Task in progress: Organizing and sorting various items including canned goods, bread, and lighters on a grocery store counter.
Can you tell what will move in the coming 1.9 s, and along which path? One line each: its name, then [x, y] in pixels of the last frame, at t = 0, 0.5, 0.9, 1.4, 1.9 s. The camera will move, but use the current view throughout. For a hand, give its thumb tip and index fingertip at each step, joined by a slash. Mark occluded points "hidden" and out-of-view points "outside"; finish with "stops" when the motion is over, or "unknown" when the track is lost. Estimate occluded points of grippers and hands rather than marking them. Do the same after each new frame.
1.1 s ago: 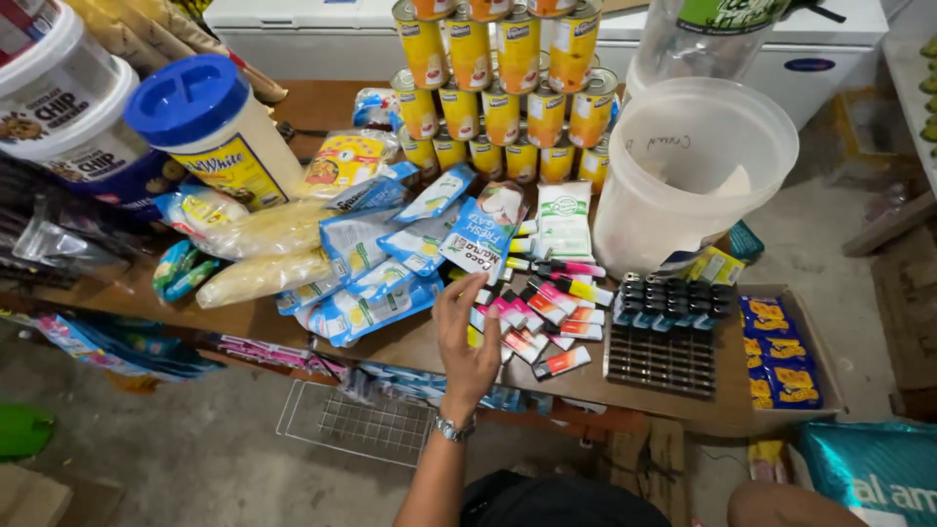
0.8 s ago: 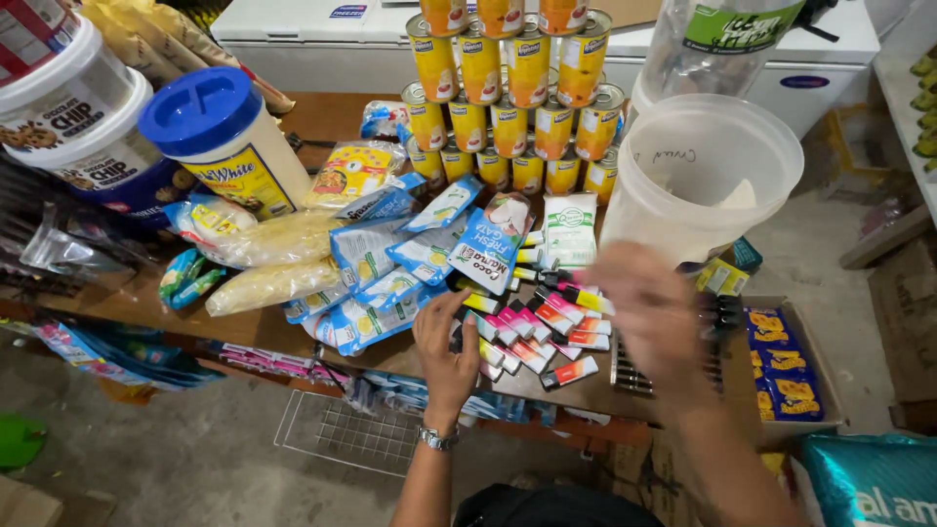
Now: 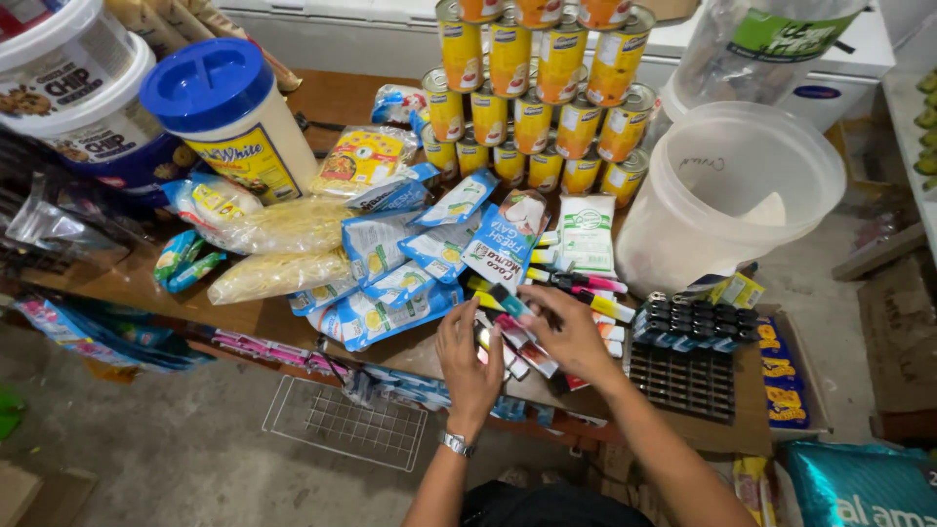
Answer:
teal lighter with black top: [509, 303] [648, 337] [749, 376] [727, 338] hidden
left hand: [493, 329]/[476, 299] [637, 343]/[638, 308] [743, 368]/[752, 347] [691, 352]/[730, 314] [686, 354]/[728, 312]
right hand: [525, 323]/[523, 290] [646, 358]/[663, 311] [764, 381]/[773, 352] [739, 347]/[751, 335] [727, 348]/[730, 334]

